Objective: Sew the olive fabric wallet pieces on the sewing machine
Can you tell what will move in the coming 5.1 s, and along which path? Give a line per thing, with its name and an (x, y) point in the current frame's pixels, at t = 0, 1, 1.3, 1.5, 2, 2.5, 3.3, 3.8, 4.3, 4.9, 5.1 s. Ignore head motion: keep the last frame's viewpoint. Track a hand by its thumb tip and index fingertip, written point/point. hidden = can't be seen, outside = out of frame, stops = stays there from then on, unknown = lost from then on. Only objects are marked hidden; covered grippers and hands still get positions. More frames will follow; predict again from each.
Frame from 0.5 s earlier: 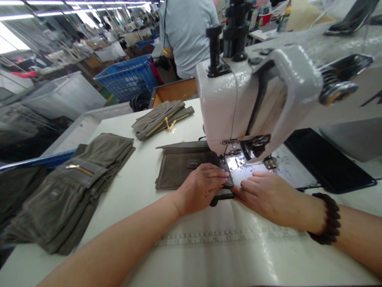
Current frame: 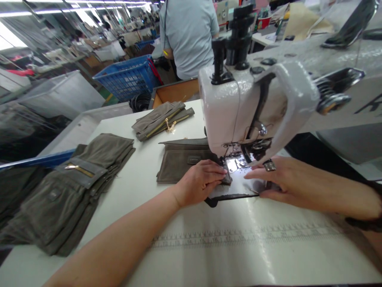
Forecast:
olive folded zipper wallet: (192, 162) (192, 162) (192, 162) (192, 163) (191, 163) (192, 160) (190, 153) (191, 152) (187, 155) (219, 230) (218, 230)
left hand: (222, 181)/(228, 181) (222, 180)/(228, 181) (223, 182)/(229, 183) (223, 182)/(228, 183) (224, 187)/(229, 184) (223, 180)/(228, 177) (220, 166)/(222, 168) (220, 165)/(221, 168) (218, 167)/(221, 167) (226, 193)/(231, 181) (225, 190)/(230, 179)
right hand: (257, 186)/(246, 179) (242, 193)/(235, 189) (235, 196)/(235, 192) (238, 196)/(234, 191) (236, 199)/(232, 188) (233, 194)/(227, 180) (233, 193)/(228, 177) (234, 193)/(229, 178) (234, 194)/(230, 179) (241, 199)/(233, 189) (240, 200)/(235, 192)

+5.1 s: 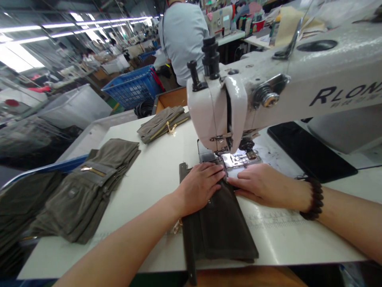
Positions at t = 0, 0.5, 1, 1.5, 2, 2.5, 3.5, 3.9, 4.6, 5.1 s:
olive folded zipper wallet: (215, 218) (211, 207) (208, 210) (209, 212) (208, 211) (209, 210) (203, 166) (200, 155) (195, 145) (194, 146)
left hand: (221, 184)/(225, 173) (228, 252)/(235, 243) (223, 259)/(233, 253) (237, 272)/(239, 259) (236, 276)/(236, 259) (228, 284)/(240, 254) (217, 200)/(223, 193) (213, 182)/(218, 176) (211, 167)/(216, 160) (211, 168)/(215, 161)
right hand: (234, 191)/(231, 185) (253, 217)/(249, 212) (261, 276)/(250, 267) (260, 275)/(255, 276) (260, 269)/(252, 263) (268, 282)/(251, 267) (239, 200)/(238, 205) (229, 184)/(226, 177) (227, 180)/(225, 172) (227, 180)/(225, 172)

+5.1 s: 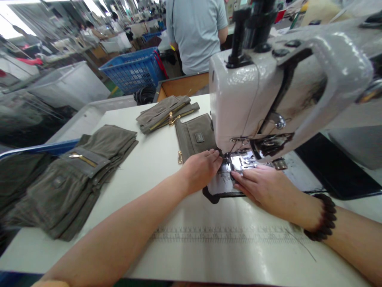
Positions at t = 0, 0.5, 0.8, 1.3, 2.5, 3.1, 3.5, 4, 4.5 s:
olive folded zipper wallet: (199, 142) (191, 168) (191, 169) (200, 194) (198, 196) (196, 187) (195, 177) (195, 169) (196, 168)
left hand: (217, 168)/(221, 161) (232, 178)/(226, 166) (233, 181)/(229, 171) (233, 221)/(233, 195) (231, 218)/(239, 200) (231, 204)/(238, 194) (226, 188)/(233, 180) (224, 178)/(231, 172) (221, 178)/(229, 171)
right hand: (235, 184)/(232, 174) (245, 181)/(249, 191) (240, 182)/(241, 185) (249, 198)/(241, 194) (263, 221)/(248, 210) (255, 204)/(250, 207) (247, 187)/(246, 193) (245, 175)/(245, 170) unknown

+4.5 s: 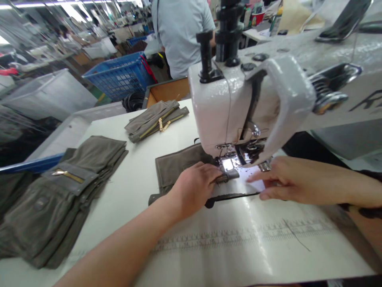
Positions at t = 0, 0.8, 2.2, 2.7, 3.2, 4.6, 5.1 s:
olive folded zipper wallet: (189, 174) (187, 175) (188, 164) (188, 164) (187, 164) (155, 116) (155, 116)

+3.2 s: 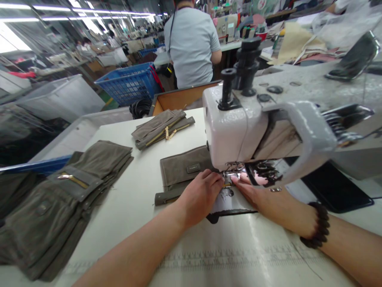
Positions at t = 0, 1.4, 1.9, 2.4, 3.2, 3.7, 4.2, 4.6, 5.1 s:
olive folded zipper wallet: (191, 174) (166, 124) stops
olive wallet piece with gold zipper: (71, 183) (71, 183) (71, 183) (71, 183) (53, 209) (152, 228) (164, 220) (168, 228) (181, 240)
right hand: (248, 186)/(231, 181) (248, 200)/(232, 193) (244, 197)/(232, 192) (246, 196)/(234, 189) (231, 249)/(220, 226) outside/(194, 233) outside/(187, 256) outside/(192, 264) outside/(205, 278)

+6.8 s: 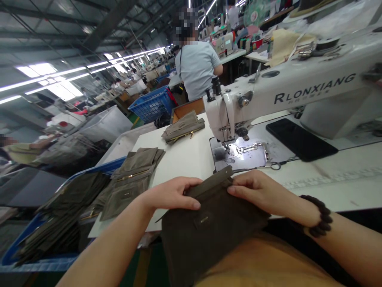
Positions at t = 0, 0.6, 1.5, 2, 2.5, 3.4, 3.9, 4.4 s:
olive wallet piece with gold zipper: (209, 222) (206, 214) (207, 213) (206, 211) (209, 216) (203, 207) (203, 199) (209, 185)
left hand: (201, 208)/(211, 195) (214, 196)/(221, 182) (210, 180)/(209, 182) (210, 181)/(209, 180) (207, 178)/(206, 178) (207, 176)/(206, 175) (216, 170)/(215, 173) (224, 161)/(221, 164)
right hand: (228, 192)/(240, 207) (223, 194)/(230, 205) (226, 196)/(244, 207) (225, 195)/(245, 204) (233, 203)/(255, 207) (234, 205)/(230, 191) (241, 192)/(223, 191) (237, 180)/(233, 182)

